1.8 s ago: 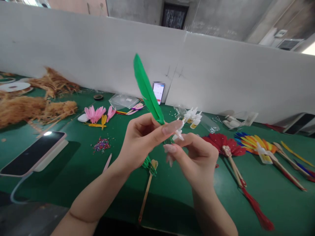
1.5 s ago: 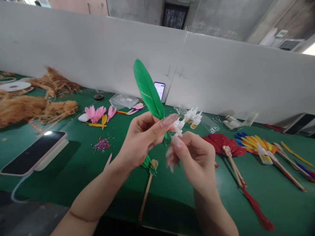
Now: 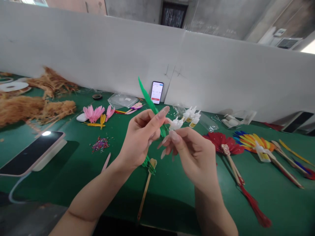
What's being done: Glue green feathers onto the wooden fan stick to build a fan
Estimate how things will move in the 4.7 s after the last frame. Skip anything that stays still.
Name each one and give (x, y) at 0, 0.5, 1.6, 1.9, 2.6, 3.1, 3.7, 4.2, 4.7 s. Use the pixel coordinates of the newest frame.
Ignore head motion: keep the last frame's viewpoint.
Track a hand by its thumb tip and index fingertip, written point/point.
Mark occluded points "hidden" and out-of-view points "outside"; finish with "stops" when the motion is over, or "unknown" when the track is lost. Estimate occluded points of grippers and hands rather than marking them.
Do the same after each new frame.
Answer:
single green feather: (153, 108) (146, 109) (158, 111) (155, 108) (150, 104) (178, 108) (187, 109) (206, 107) (193, 109)
left hand: (165, 109)/(160, 128) (150, 100)/(147, 119) (167, 111)/(160, 130) (168, 113)/(160, 130) (161, 106)/(160, 126) (184, 133)/(170, 147) (175, 129)/(175, 134) (185, 168)/(167, 157) (186, 153)/(166, 154)
right hand: (171, 137)/(166, 143) (177, 134)/(172, 149) (165, 145)/(167, 151) (169, 143)/(170, 154) (169, 151)/(170, 154) (164, 147)/(177, 159) (169, 141)/(178, 156) (178, 133)/(184, 153) (182, 131)/(179, 152)

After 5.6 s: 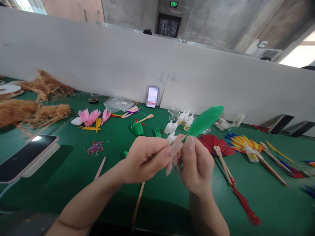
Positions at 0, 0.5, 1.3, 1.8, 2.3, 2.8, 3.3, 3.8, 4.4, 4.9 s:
single green feather: (201, 123) (199, 118) (196, 124) (195, 122) (195, 130) (200, 144) (210, 140) (205, 139) (206, 135) (209, 137)
left hand: (176, 149)/(166, 173) (173, 144)/(165, 173) (187, 173)/(172, 182) (180, 162)/(158, 171) (177, 157)/(149, 173) (170, 149)/(141, 162) (169, 130)/(163, 152) (175, 142)/(159, 151) (171, 140)/(171, 157) (171, 143)/(179, 158)
right hand: (181, 142)/(178, 162) (186, 143)/(177, 158) (178, 147)/(184, 169) (186, 142)/(183, 166) (188, 133)/(178, 164) (197, 145)/(185, 144) (182, 135)/(174, 140) (188, 130)/(180, 160) (194, 127)/(187, 159) (196, 128)/(189, 161)

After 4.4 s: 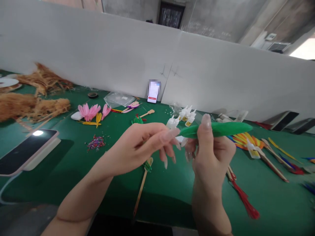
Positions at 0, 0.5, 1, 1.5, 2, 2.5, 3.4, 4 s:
single green feather: (213, 130) (216, 132) (213, 135) (215, 135) (212, 133) (212, 133) (218, 140) (231, 139)
left hand: (175, 135)/(174, 153) (174, 137)/(183, 154) (185, 154)/(162, 160) (172, 152)/(183, 157) (179, 149)/(165, 163) (168, 143)/(168, 156) (191, 156)/(165, 179) (189, 154)/(176, 168)
right hand: (200, 121)/(191, 155) (202, 122)/(193, 156) (191, 128)/(189, 160) (196, 126)/(191, 157) (189, 128)/(190, 159) (194, 125)/(192, 158) (211, 130)/(194, 156) (216, 130)/(199, 154)

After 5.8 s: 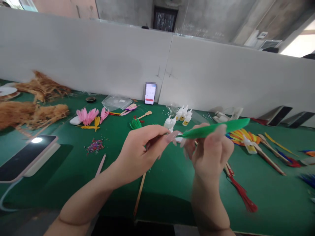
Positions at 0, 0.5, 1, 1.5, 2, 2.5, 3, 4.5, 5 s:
single green feather: (211, 130) (190, 132) (182, 137) (178, 142) (162, 142) (168, 141) (163, 145) (148, 152) (144, 150)
left hand: (173, 135)/(171, 147) (129, 106)/(126, 111) (130, 104)/(129, 113) (104, 133)/(108, 135) (90, 141)/(85, 153) (93, 141)/(97, 133) (94, 138)/(90, 144) (152, 145)/(150, 147) (145, 142)/(143, 143)
right hand: (210, 128)/(197, 157) (181, 130)/(183, 158) (166, 143)/(168, 146) (175, 136)/(178, 155) (158, 140)/(166, 154) (162, 142)/(168, 152) (159, 143)/(165, 155) (150, 152)/(153, 156) (147, 166)/(149, 152)

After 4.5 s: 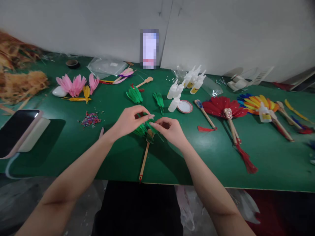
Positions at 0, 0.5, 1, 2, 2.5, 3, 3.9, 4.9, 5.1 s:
single green feather: (149, 125) (143, 122) (144, 124) (141, 123) stops
left hand: (153, 117)/(150, 119) (145, 114)/(143, 115) (146, 116)/(143, 117) (136, 103)/(138, 110) (140, 110)/(140, 112) (130, 100)/(131, 108) (139, 119)/(138, 114) (134, 115)/(136, 113) (129, 103)/(128, 104)
right hand: (152, 124)/(155, 129) (149, 139)/(151, 124) (143, 146)/(146, 121) unknown

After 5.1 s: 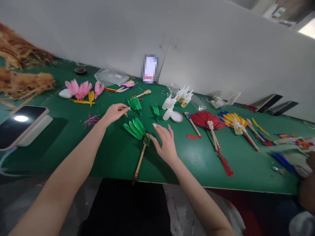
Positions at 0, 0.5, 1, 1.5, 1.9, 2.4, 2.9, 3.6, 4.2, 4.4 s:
bunch of green feathers: (135, 104) (135, 104) (135, 100) (134, 100) (132, 101) (144, 109) (143, 108) (144, 109) (144, 108) (139, 105)
left hand: (131, 109)/(130, 110) (129, 110)/(129, 111) (140, 110)/(133, 118) (142, 109)/(135, 118) (142, 109)/(139, 114) (147, 119)/(139, 125) (146, 116)/(135, 123) (148, 117)/(136, 123) (147, 117)/(134, 121) (143, 113)/(130, 117)
right hand: (154, 137)/(154, 127) (136, 114)/(142, 112) (142, 112)/(140, 116) (145, 111)/(142, 117) (140, 115)/(141, 119) (147, 112)/(145, 113) (150, 110)/(150, 115) (153, 105)/(153, 115) (158, 104)/(154, 102) (171, 101)/(168, 97)

